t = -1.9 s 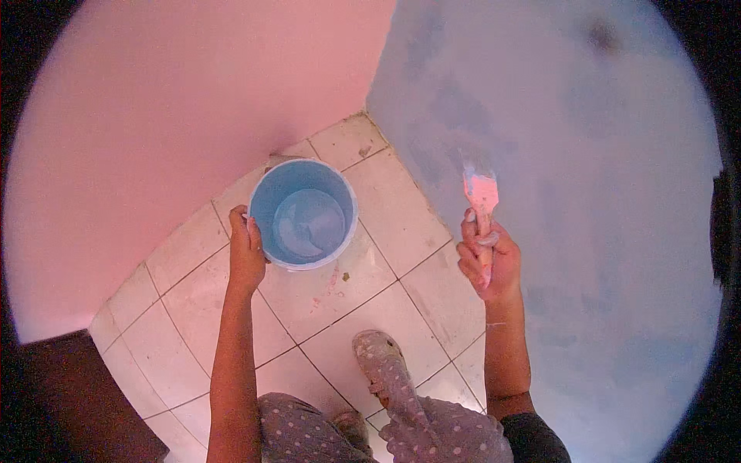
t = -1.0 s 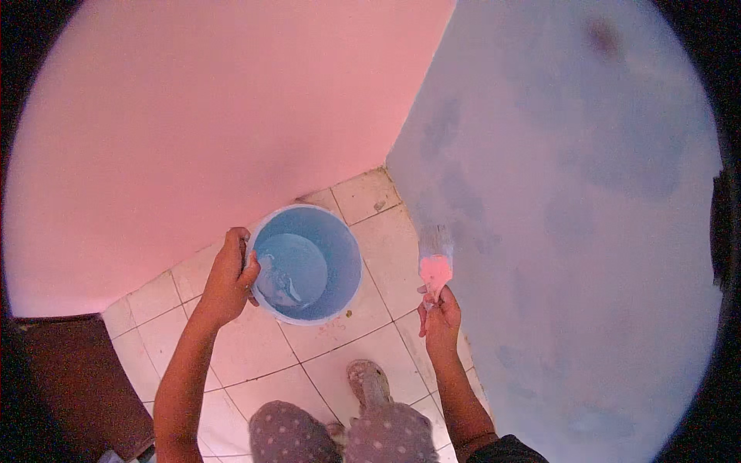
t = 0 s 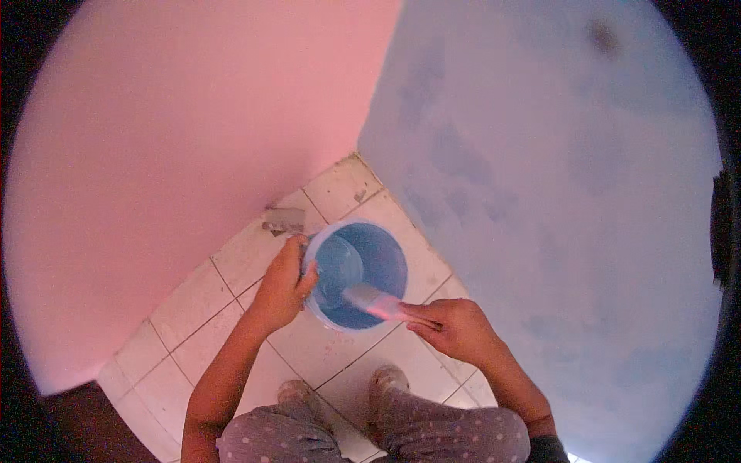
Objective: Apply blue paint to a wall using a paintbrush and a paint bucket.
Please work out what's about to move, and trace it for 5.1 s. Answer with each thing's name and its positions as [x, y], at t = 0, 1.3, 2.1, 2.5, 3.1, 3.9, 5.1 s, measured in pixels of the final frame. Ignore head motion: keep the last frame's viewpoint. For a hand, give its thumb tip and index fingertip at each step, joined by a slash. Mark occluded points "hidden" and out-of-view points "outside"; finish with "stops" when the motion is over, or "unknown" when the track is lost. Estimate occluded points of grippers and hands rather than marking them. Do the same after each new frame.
blue paint bucket: [354, 275] [313, 283] [314, 280] [323, 276] [363, 201] [485, 314] [506, 336]
pink-handled paintbrush: [387, 307] [475, 292] [475, 250] [470, 266] [570, 299] [651, 350] [600, 391]
left hand: [317, 266]/[309, 250] [262, 276]/[259, 261] [261, 271]/[258, 256] [275, 261]/[272, 248] [265, 164]/[263, 142] [426, 249]/[423, 219] [470, 307]/[469, 254]
right hand: [417, 322]/[411, 302] [473, 322]/[471, 306] [475, 291]/[472, 270] [478, 304]/[478, 286] [575, 342]/[589, 322] [642, 410]/[662, 376] [610, 420]/[600, 411]

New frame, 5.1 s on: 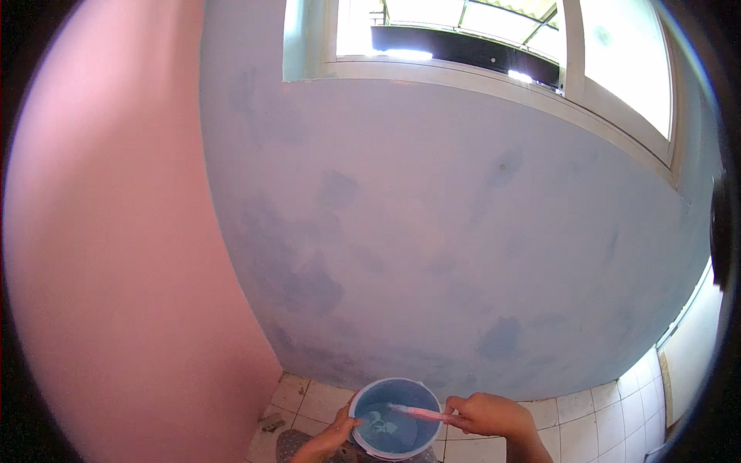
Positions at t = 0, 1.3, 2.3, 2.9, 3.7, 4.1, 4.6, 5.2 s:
blue paint bucket: [395, 419] [403, 439] [395, 433] [335, 414] [365, 430] [371, 431] [364, 437] [323, 412]
pink-handled paintbrush: [426, 414] [393, 440] [386, 453] [417, 403] [349, 430] [353, 442] [401, 453] [404, 412]
left hand: [358, 420]/[356, 401] [369, 441]/[368, 408] [361, 440]/[369, 406] [295, 420]/[302, 413] [336, 448]/[327, 417] [343, 448]/[342, 414] [327, 442]/[325, 417] [299, 424]/[303, 419]
right hand: [445, 420]/[452, 417] [391, 446]/[405, 440] [408, 449]/[412, 446] [449, 409]/[443, 404] [350, 431]/[350, 426] [364, 449]/[360, 444] [432, 454]/[425, 450] [431, 423]/[426, 418]

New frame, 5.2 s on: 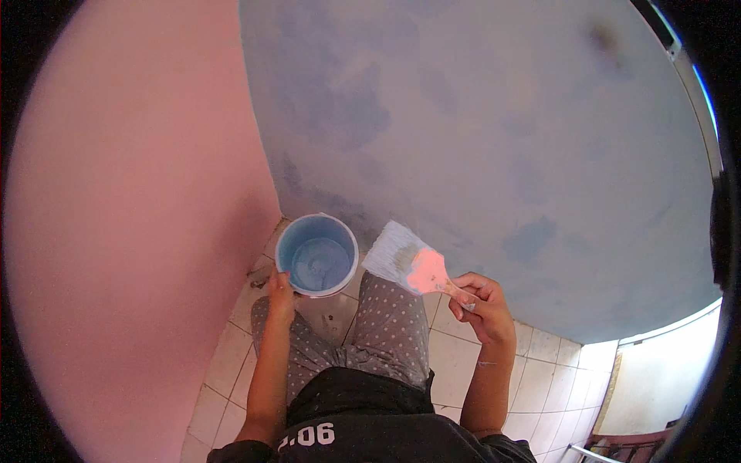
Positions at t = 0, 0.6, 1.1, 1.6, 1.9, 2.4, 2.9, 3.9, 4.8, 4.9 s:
blue paint bucket: [317, 256] [318, 281] [269, 290] stops
pink-handled paintbrush: [426, 271] [397, 245] [316, 253] [244, 131] hidden hidden hidden hidden hidden hidden
left hand: [285, 269]/[290, 264] [302, 289]/[294, 283] [241, 267]/[242, 258] [186, 250]/[196, 239] [63, 133]/[86, 114] unknown
right hand: [458, 296]/[450, 287] [428, 278]/[423, 263] [358, 268]/[342, 261] [297, 225]/[278, 183] unknown

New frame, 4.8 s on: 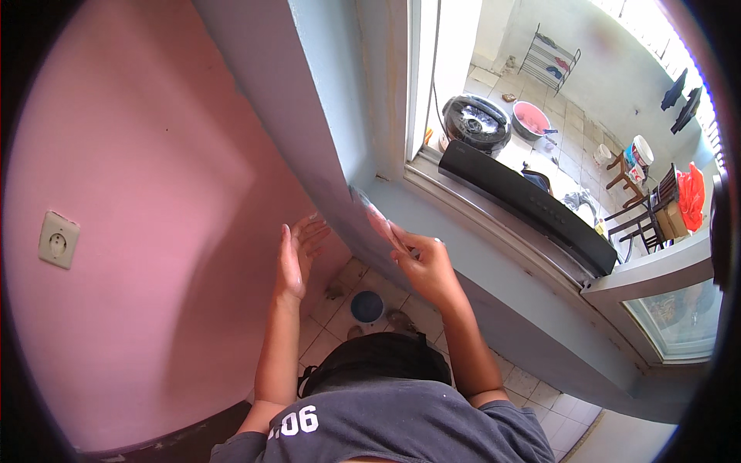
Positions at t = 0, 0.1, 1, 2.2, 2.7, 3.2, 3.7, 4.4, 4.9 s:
pink-handled paintbrush: [380, 223] [377, 226] [384, 223] [368, 242] [374, 215] [379, 223] [402, 231] [399, 191] [394, 178]
left hand: [284, 224]/[314, 215] [283, 225]/[314, 217] [277, 232]/[307, 224] [281, 241]/[306, 235] [283, 247]/[305, 243] [281, 259]/[300, 255] [286, 261]/[302, 257] stops
right hand: [396, 256]/[392, 228] [393, 254]/[390, 227] [403, 249]/[396, 220] [390, 268]/[375, 236] [395, 242]/[385, 228] [400, 245]/[385, 235] [432, 254]/[415, 244] [413, 231]/[413, 199] [406, 211]/[408, 181]

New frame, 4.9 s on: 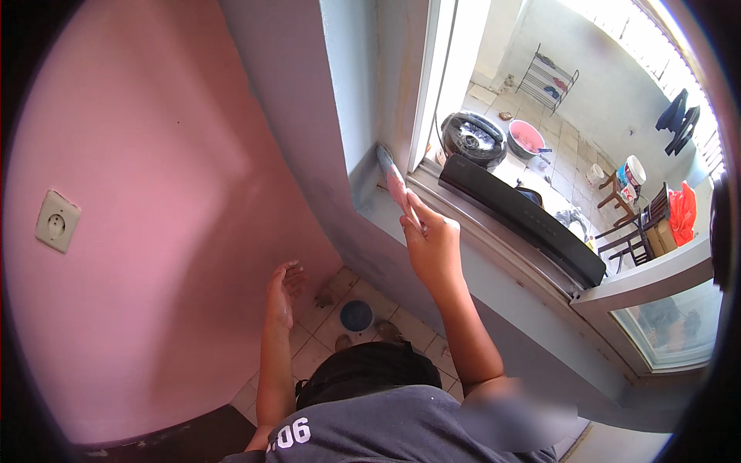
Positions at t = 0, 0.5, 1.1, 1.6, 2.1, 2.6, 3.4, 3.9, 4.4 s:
pink-handled paintbrush: [397, 186] [373, 211] [395, 196] [389, 190] [391, 180] [397, 177] [363, 233] [376, 213] [366, 207]
right hand: [407, 219]/[410, 190] [398, 235]/[391, 211] [416, 228]/[409, 199] [409, 234]/[403, 198] [407, 225]/[404, 192] [408, 224]/[408, 191] [393, 265]/[381, 227] [404, 238]/[391, 209] [390, 233]/[381, 199]

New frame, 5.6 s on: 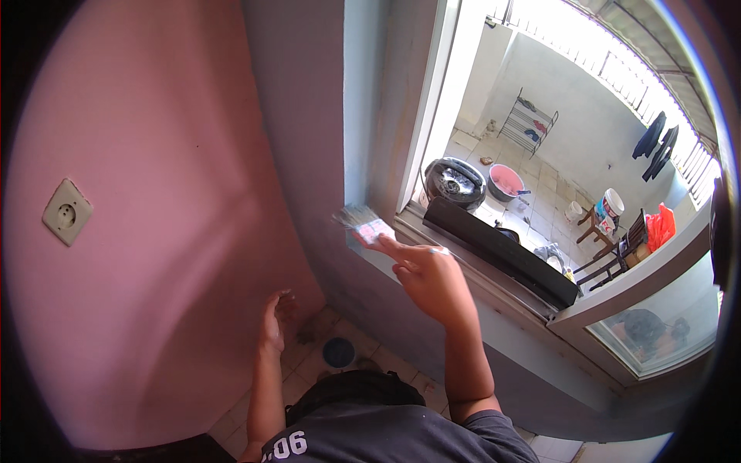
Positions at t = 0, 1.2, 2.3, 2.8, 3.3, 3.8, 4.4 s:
pink-handled paintbrush: [374, 233] [392, 165] [387, 191] [395, 208] [362, 246] [360, 215] [377, 186]
left hand: [275, 295]/[286, 291] [281, 300]/[293, 296] [278, 298]/[290, 294] [277, 295]/[289, 291] [282, 289]/[293, 285] [282, 288]/[293, 284] [281, 278]/[295, 275]
right hand: [402, 264]/[383, 233] [413, 208]/[399, 177] [417, 213]/[403, 194] [426, 224]/[409, 204] [401, 261]/[382, 239] [396, 243]/[384, 210] [403, 234]/[390, 187]

